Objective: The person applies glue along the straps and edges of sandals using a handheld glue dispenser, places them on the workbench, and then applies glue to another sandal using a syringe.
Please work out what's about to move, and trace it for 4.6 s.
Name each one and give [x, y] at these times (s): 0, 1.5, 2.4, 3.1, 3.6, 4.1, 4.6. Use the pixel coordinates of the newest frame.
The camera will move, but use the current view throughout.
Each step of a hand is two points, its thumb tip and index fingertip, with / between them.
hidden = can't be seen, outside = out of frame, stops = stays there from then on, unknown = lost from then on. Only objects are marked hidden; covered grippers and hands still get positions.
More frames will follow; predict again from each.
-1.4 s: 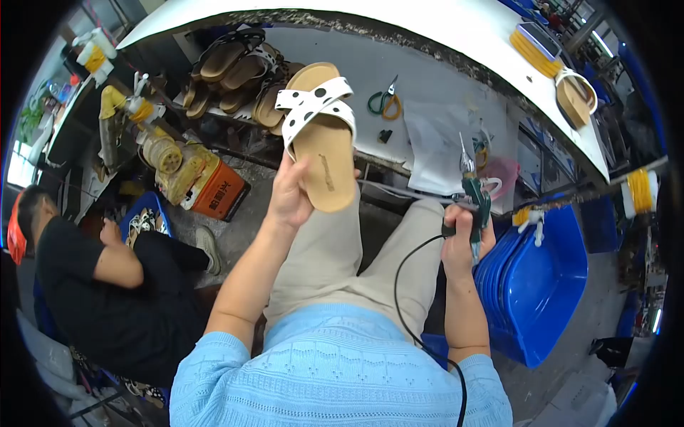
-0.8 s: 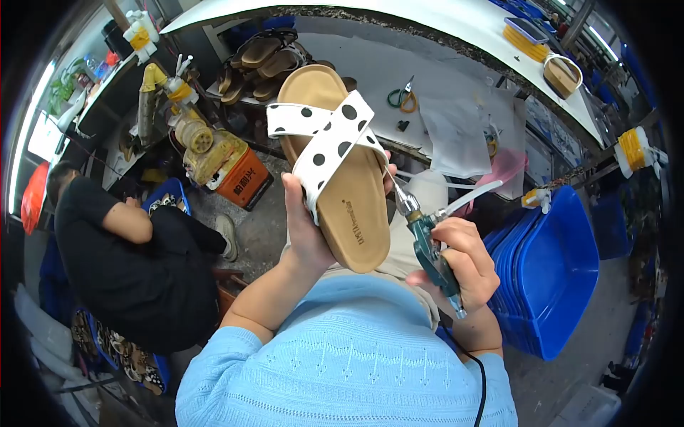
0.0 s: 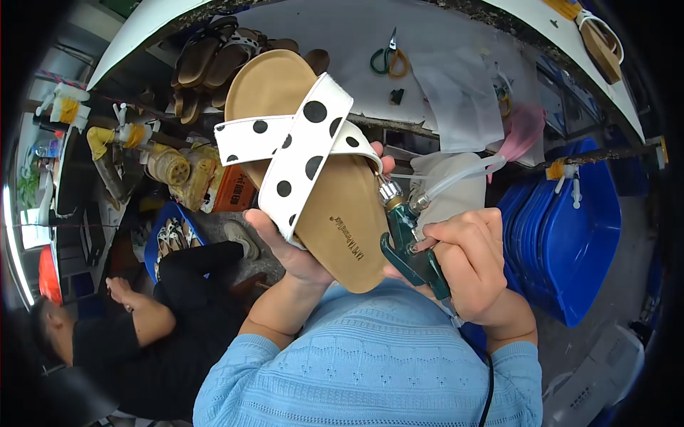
white sandal with black polka dots: [308, 169] [302, 157] [309, 157] [307, 146] [338, 189] [346, 190] [344, 189]
green glue gun with hose: [411, 243] [332, 271] [350, 276] [432, 253] [439, 196] [440, 188] [438, 189]
left hand: [225, 213]/[334, 129] [230, 168]/[311, 111] [236, 168]/[317, 115] [226, 142]/[310, 96] [252, 132]/[360, 98] [266, 131]/[352, 100] [266, 131]/[349, 104]
right hand: [395, 269]/[436, 252] [348, 293]/[362, 264] [386, 294]/[387, 270] [409, 307]/[443, 266] [416, 212]/[445, 195] [421, 194]/[444, 180] [415, 200]/[447, 189]

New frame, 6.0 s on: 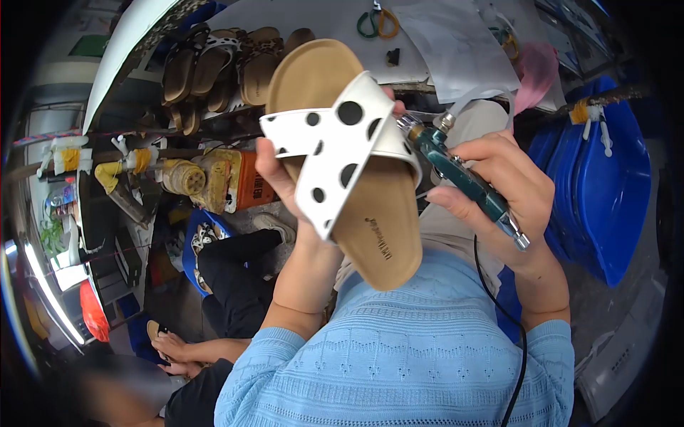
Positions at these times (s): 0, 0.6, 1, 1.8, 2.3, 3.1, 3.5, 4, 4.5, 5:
white sandal with black polka dots: [347, 162] [361, 160] [355, 147] [362, 144] [354, 134] [356, 145] [312, 139] [110, 8] outside hidden
green glue gun with hose: [457, 176] [431, 216] [386, 207] [387, 220] [410, 240] [451, 239] [493, 213] [533, 113] [539, 104] [537, 106]
left hand: [243, 141]/[356, 78] [279, 103]/[360, 84] [270, 122]/[352, 93] [268, 125]/[356, 98] [324, 159]/[360, 99] [339, 254]/[346, 83] [284, 204]/[301, 80] outside/[120, 13] outside/[126, 5] [402, 198]/[399, 192]
right hand: [428, 196]/[460, 172] [401, 270]/[441, 223] [380, 241]/[414, 208] [399, 257]/[424, 227] [423, 250]/[442, 232] [433, 296]/[469, 250] [495, 275]/[505, 224] [577, 121]/[543, 156] [558, 105]/[543, 140] [575, 117]/[547, 150]

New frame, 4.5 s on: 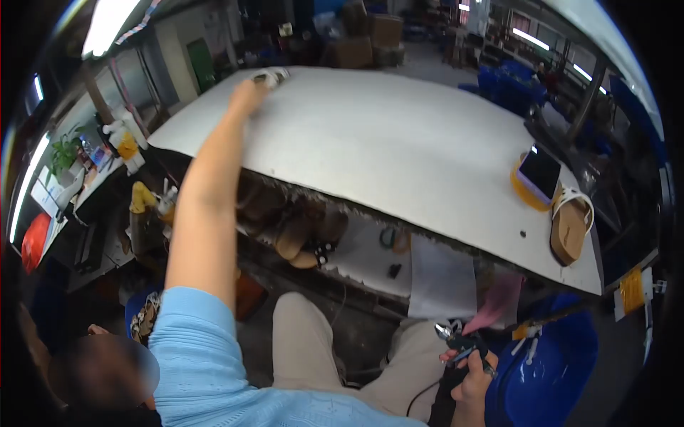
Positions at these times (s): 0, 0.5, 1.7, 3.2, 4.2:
white sandal with black polka dots: [267, 79] hidden hidden [254, 95] [254, 95]
green glue gun with hose: [466, 346] [464, 347] [562, 412] [463, 364] [412, 370]
black sandal with white polka dots: [297, 230] [297, 230] [297, 230] [296, 210] [334, 318]
translucent plastic bag: [444, 278] [444, 278] [405, 284] [420, 276] [420, 276]
left hand: [267, 86]/[255, 86] [355, 374]/[355, 368] [362, 331]/[360, 323] [287, 222]/[276, 210] [278, 278]/[357, 278]

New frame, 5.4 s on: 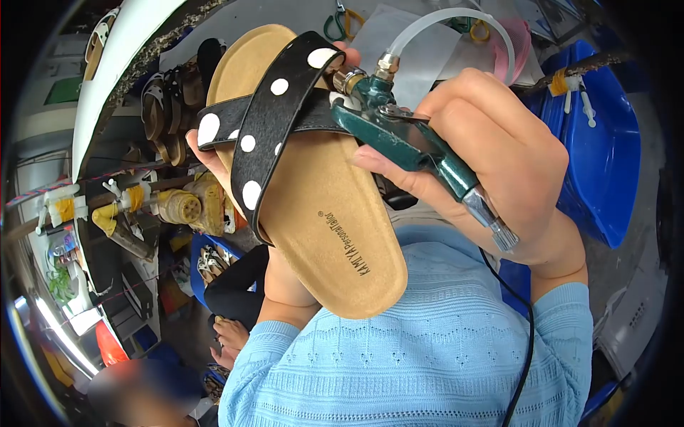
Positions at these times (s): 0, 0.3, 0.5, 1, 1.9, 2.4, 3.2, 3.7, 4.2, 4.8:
green glue gun with hose: [406, 137] [413, 128] [426, 126] [439, 125] [362, 208] [333, 201] [342, 211] [429, 204] [415, 167] [444, 157]
black sandal with white polka dots: [305, 171] [303, 159] [306, 151] [311, 151] [301, 148] [297, 147] [306, 134] [285, 130] [300, 136] [291, 135]
left hand: [183, 137]/[291, 43] [194, 144]/[296, 58] [181, 133]/[301, 32] [186, 138]/[311, 41] [216, 112]/[322, 73] [222, 125]/[325, 84] [225, 131]/[324, 82] [267, 179]/[294, 73] [301, 197]/[290, 71] [238, 142]/[301, 93]
right hand: [379, 166]/[426, 127] [388, 163]/[432, 127] [398, 158]/[442, 130] [411, 158]/[448, 134] [387, 238]/[405, 204] [356, 230]/[365, 194] [371, 241]/[383, 208] [417, 285]/[438, 220] [411, 216]/[428, 185] [422, 195]/[454, 168]

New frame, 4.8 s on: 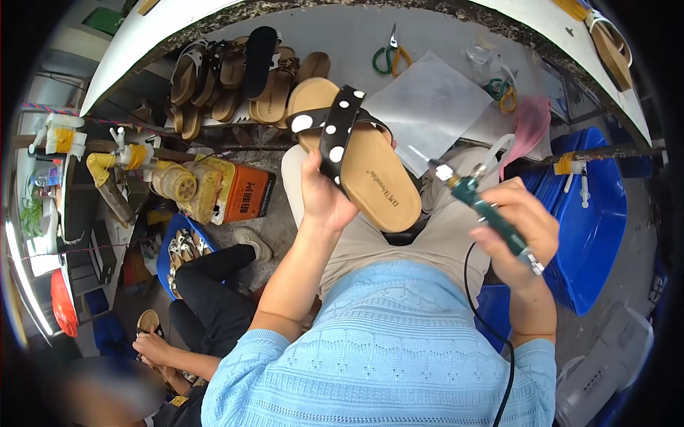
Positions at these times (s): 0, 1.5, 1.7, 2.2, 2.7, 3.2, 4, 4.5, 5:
green glue gun with hose: [483, 211] [464, 229] [474, 242] [374, 268] [375, 266] [391, 276] [509, 183] [492, 147] [449, 134]
black sandal with white polka dots: [353, 153] [341, 155] [332, 142] [340, 138] [340, 137] [343, 136] outside outside outside
left hand: [295, 140]/[361, 116] [258, 176]/[367, 115] [249, 162]/[341, 106] [253, 159]/[371, 107] [253, 157]/[366, 105] [249, 158]/[365, 109] outside outside [203, 75]/[179, 74]
right hand: [458, 237]/[488, 222] [444, 253]/[475, 239] [443, 270]/[477, 249] [392, 293]/[411, 263] [392, 298]/[412, 268] [416, 304]/[429, 278] [507, 216]/[495, 186] [492, 155]/[488, 153] [446, 149]/[446, 149]

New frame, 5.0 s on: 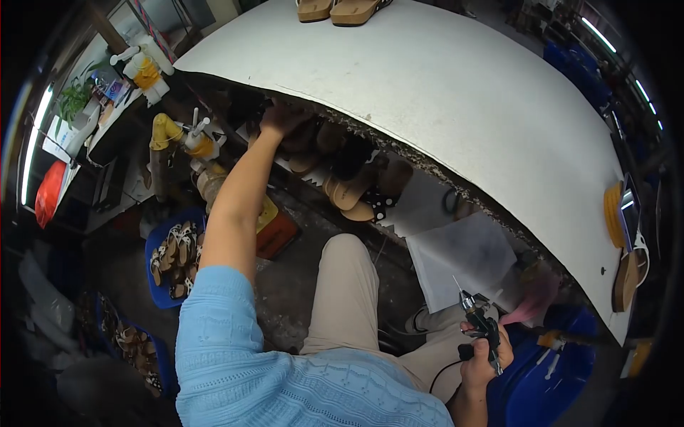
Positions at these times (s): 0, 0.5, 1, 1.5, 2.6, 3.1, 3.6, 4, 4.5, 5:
green glue gun with hose: [483, 326] [476, 344] [454, 368] [468, 391] [462, 352] [462, 357] [464, 359] [458, 364] [488, 369] [425, 385]
white sandal with black polka dots: hidden [266, 177] [307, 230] [367, 271] [395, 324] [391, 315] [385, 304] [391, 317] [393, 306] [410, 317]
left hand: [302, 119]/[281, 99] [235, 184]/[287, 177] [292, 252]/[315, 228] [311, 259]/[391, 253] [364, 305]/[437, 311] [357, 295]/[421, 295] [334, 273]/[419, 264] [360, 280]/[447, 276] [362, 259]/[440, 265] [385, 267]/[446, 287]
right hand: [477, 339]/[474, 330] [476, 356]/[466, 355] [451, 390]/[448, 378] [438, 412]/[463, 394] [442, 357]/[468, 359] [442, 361]/[468, 366] [447, 361]/[469, 362] [438, 367]/[462, 364] [468, 378]/[481, 366] [401, 399]/[435, 393]

